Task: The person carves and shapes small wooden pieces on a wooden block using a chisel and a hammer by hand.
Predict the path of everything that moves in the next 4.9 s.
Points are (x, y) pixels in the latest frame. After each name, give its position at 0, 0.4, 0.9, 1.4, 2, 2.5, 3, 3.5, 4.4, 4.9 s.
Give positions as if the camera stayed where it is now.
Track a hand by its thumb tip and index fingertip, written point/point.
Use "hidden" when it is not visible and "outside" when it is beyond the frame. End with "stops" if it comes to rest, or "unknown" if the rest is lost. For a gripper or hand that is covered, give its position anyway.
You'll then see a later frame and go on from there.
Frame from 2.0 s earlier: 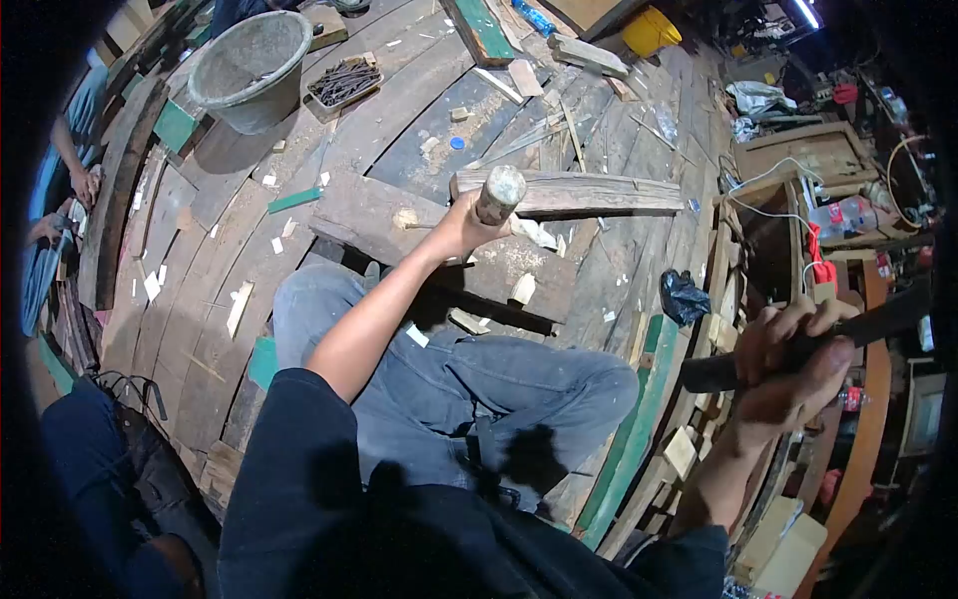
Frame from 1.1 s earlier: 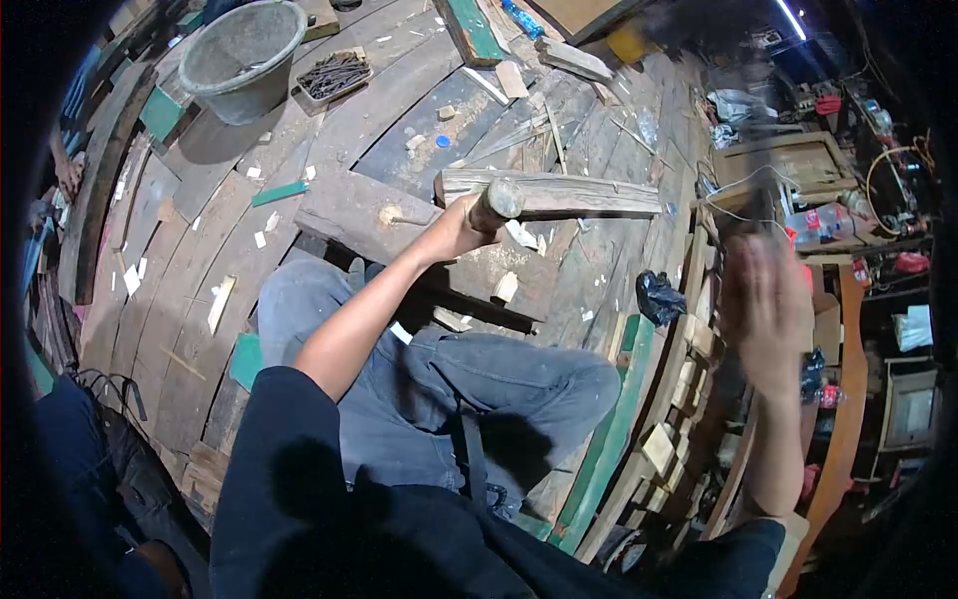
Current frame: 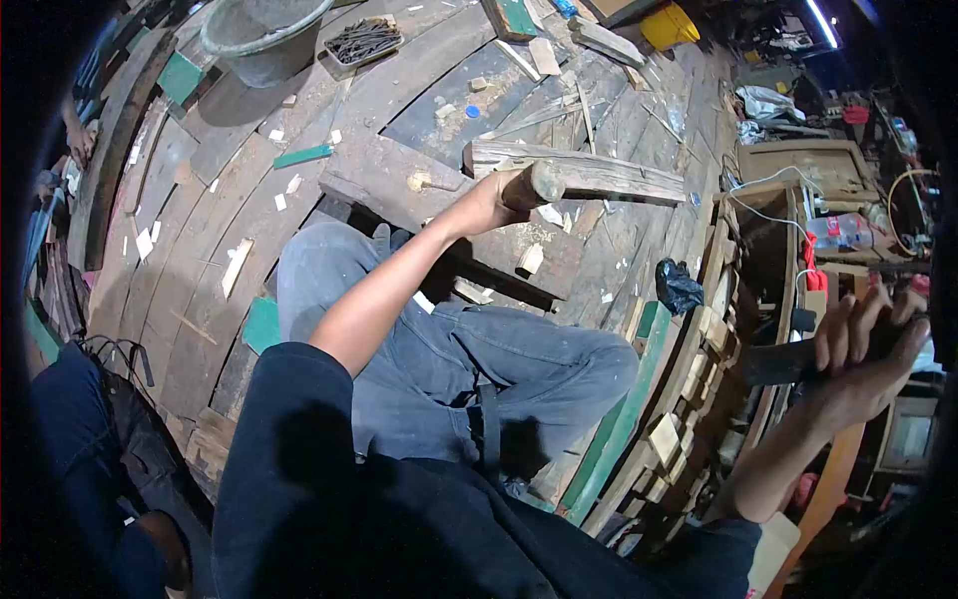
wooden-handled chisel: (521, 192) (521, 195) (522, 197) (515, 201) (521, 210) (528, 218) (493, 213) (465, 227) stops
black-handled claw hammer: (853, 352) (830, 374) (812, 385) (808, 351) (826, 428) (793, 424) (601, 368) (595, 364) (578, 353) (642, 359)
small pale wooden wedge: hidden hidden hidden hidden hidden hidden (149, 297) (149, 297) (319, 211) (605, 354)
left hand: (530, 217)/(544, 189) (526, 222)/(541, 196) (528, 227)/(543, 194) (523, 232)/(539, 198) (528, 237)/(549, 198) (528, 243)/(550, 204) (508, 235)/(528, 222) (314, 207)/(312, 174) (301, 241)/(296, 211) (498, 349)/(538, 332)
right hand: (861, 317)/(848, 267) (845, 359)/(832, 339) (837, 363)/(815, 347) (785, 350)/(774, 328) (827, 393)/(797, 385) (803, 413)/(775, 402) (606, 378)/(596, 387) (602, 370)/(594, 378) (581, 374)/(588, 378) (601, 380)/(620, 346)

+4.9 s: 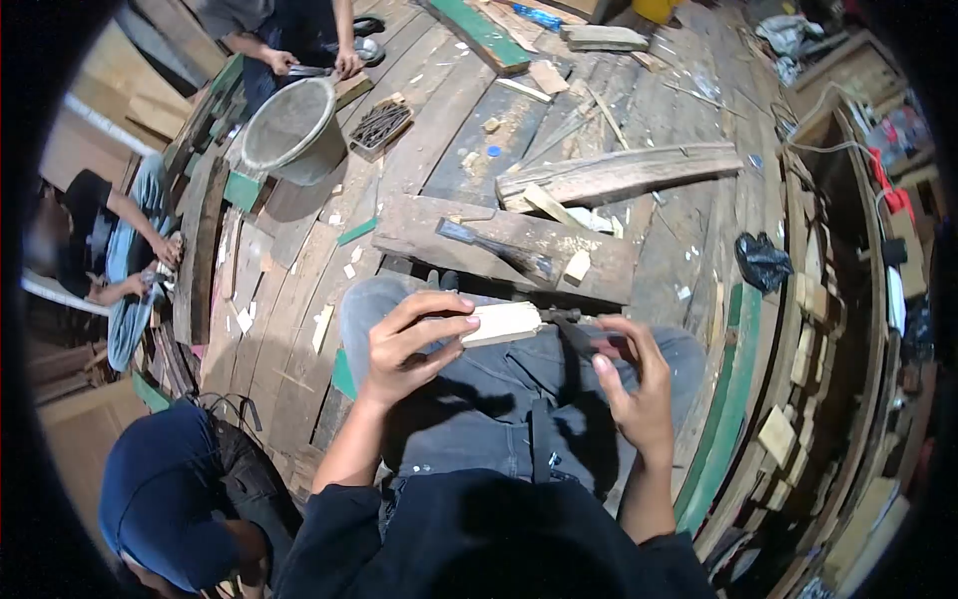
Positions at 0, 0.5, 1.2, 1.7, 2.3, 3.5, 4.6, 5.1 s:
black-handled claw hammer: (587, 326) (527, 270) (527, 270) (527, 270) (527, 270) (586, 266) stops
small pale wooden wedge: (500, 322) (534, 363) (514, 365) (521, 364) (505, 355) (509, 234) (501, 245) (517, 245)
left hand: (461, 343)/(473, 319) (517, 378)/(514, 342) (515, 381)/(522, 338) (517, 381)/(533, 341) (511, 372)/(513, 331) (502, 245)/(506, 221) (499, 255)/(509, 232) (509, 247)/(514, 232)
right hand: (590, 364)/(606, 324) (551, 368)/(551, 335) (545, 362)/(545, 335) (564, 340)/(559, 338) (528, 366)/(535, 333) (564, 258)/(570, 265) stops

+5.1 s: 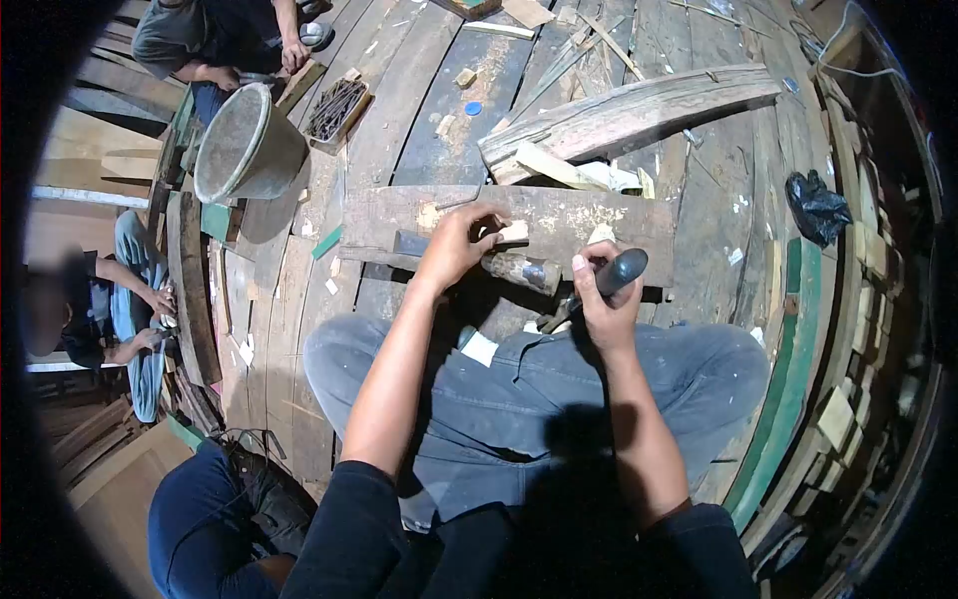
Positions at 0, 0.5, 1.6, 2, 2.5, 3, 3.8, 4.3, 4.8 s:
wooden-handled chisel: (491, 264) (491, 264) (363, 275) (451, 343) (541, 376) (536, 368) (527, 343) (506, 328) (502, 327)
black-handled claw hammer: (596, 288) (594, 288) (600, 283) (600, 284) (579, 304) (567, 292) (564, 278) (561, 269) (559, 269)
left hand: (497, 239)/(501, 217) (498, 245)/(499, 223) (403, 262)/(394, 257) (515, 341)/(496, 329) (556, 376)/(570, 348) (542, 374)/(566, 334) (549, 330)/(546, 299) (534, 318)/(531, 289) (537, 311)/(522, 290)
right hand: (572, 262)/(578, 267) (572, 259)/(577, 267) (583, 268)/(583, 268) (580, 268)/(586, 261) (616, 295)/(620, 255) (612, 308)/(592, 286) (615, 311)/(594, 295) stops

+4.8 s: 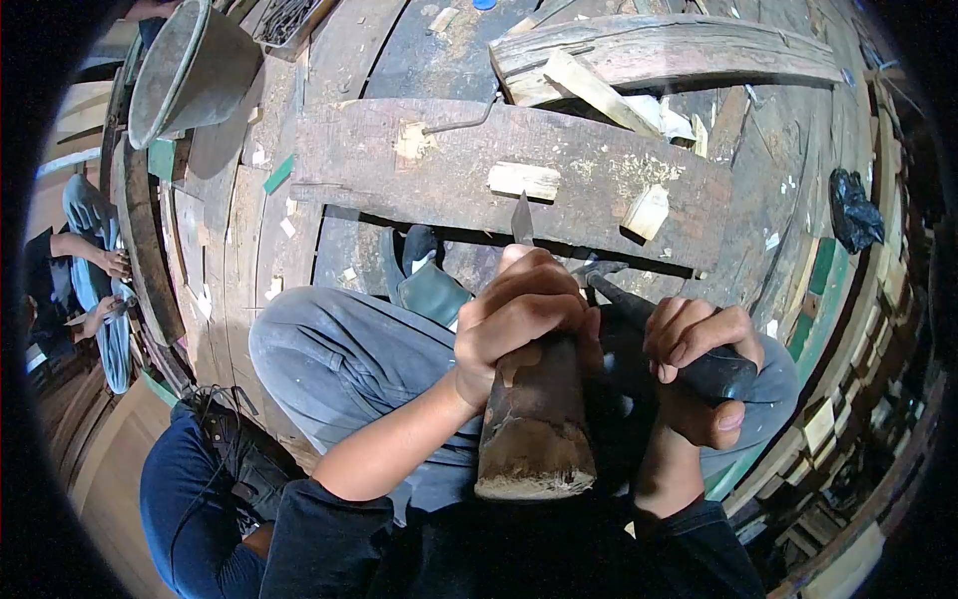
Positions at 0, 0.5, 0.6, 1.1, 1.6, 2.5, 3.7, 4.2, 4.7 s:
wooden-handled chisel: (534, 367) (526, 362) (527, 364) (494, 351) (488, 341) (539, 343) (548, 331) (565, 336) (565, 344)
black-handled claw hammer: (669, 332) (672, 335) (672, 332) (684, 411) (648, 360) outside outside hidden hidden
left hand: (592, 350)/(578, 321) (589, 334)/(571, 306) (586, 325)/(565, 301) (564, 302)/(539, 308) (568, 309)/(543, 313) (576, 342)/(552, 325) (573, 329)/(552, 303) (581, 331)/(560, 306) (573, 333)/(558, 315)
right hand: (733, 425)/(687, 353) (698, 400)/(683, 345) (662, 353)/(671, 327) (711, 442)/(735, 418) (669, 401)/(666, 377) outside outside outside outside

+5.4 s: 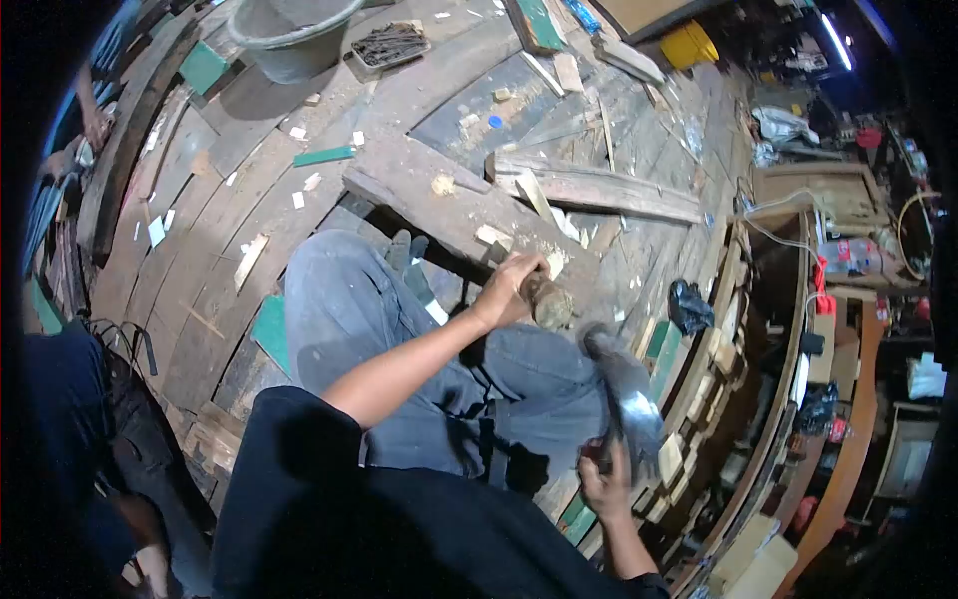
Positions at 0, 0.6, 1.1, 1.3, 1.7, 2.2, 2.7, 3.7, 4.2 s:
wooden-handled chisel: (537, 291) (539, 289) (543, 294) (544, 291) (547, 290) (550, 292) (552, 291) (519, 227) (709, 551)
black-handled claw hammer: (617, 419) (694, 534) (604, 408) (706, 484) (682, 464) (706, 556) (638, 460) (570, 400) (591, 371)
small pale wooden wedge: (494, 238) (494, 238) (494, 238) (494, 238) (494, 238) (494, 238) (494, 238) (554, 246) (656, 303)
left hand: (539, 289)/(543, 274) (543, 287)/(544, 270) (543, 292)/(546, 276) (540, 291)/(546, 275) (548, 291)/(549, 274) (551, 295)/(553, 273) (555, 299)/(556, 278) (551, 230)/(534, 223) outside
right hand: (584, 452)/(588, 457) (642, 492)/(633, 481) (584, 450)/(577, 451) (630, 476)/(629, 473) (612, 469)/(608, 471) (672, 516)/(650, 499) (588, 455)/(586, 462) (564, 417)/(564, 415) (599, 387)/(600, 368)

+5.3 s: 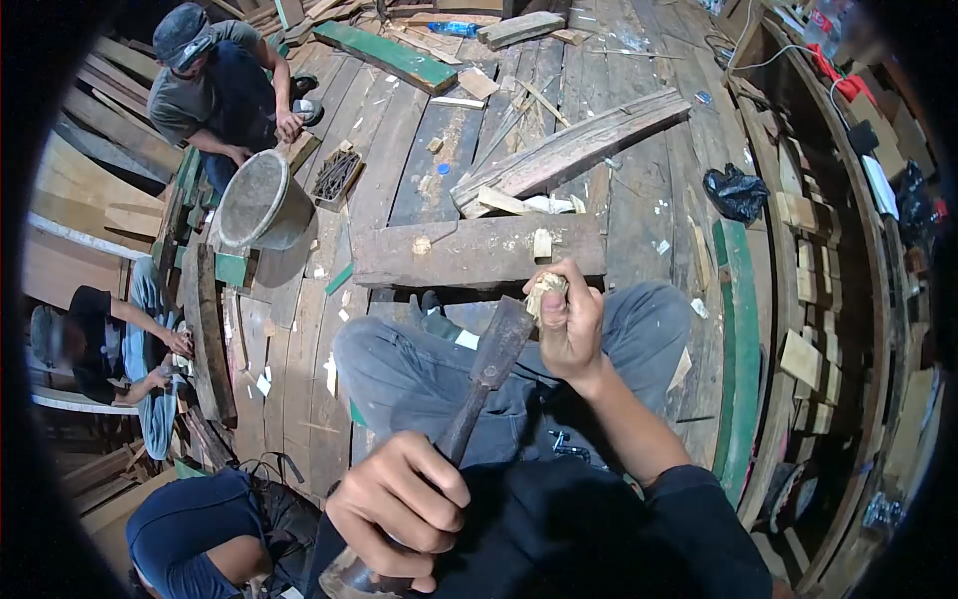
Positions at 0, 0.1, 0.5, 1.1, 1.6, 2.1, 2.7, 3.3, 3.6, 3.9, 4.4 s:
wooden-handled chisel: (446, 457) (447, 456) (416, 448) (428, 445) (480, 423) (395, 285) (439, 298) (466, 322) (470, 334) (464, 353) (431, 336)
small pale wooden wedge: (545, 294) (548, 298) (538, 308) (547, 322) (566, 290) (527, 266) (538, 283) (540, 289) (570, 289) (571, 305) (544, 313)
left hand: (437, 580)/(426, 550) (435, 583)/(425, 553) (384, 568)/(382, 536) (391, 568)/(396, 537) (497, 509)/(480, 482) (299, 264)/(322, 269) (361, 296)/(386, 280) (483, 319)/(476, 274) (470, 343)/(466, 325) (463, 359)/(462, 339) (425, 330)/(421, 328)
right hand: (538, 293)/(536, 281) (543, 293)/(540, 285) (534, 300)/(531, 288) (580, 248)/(539, 300) (582, 233)/(555, 268) (551, 279)/(544, 236) (549, 262)/(525, 268) (547, 266)/(534, 272) (556, 286)/(563, 288) (542, 304)/(562, 316) (524, 308)/(525, 315)

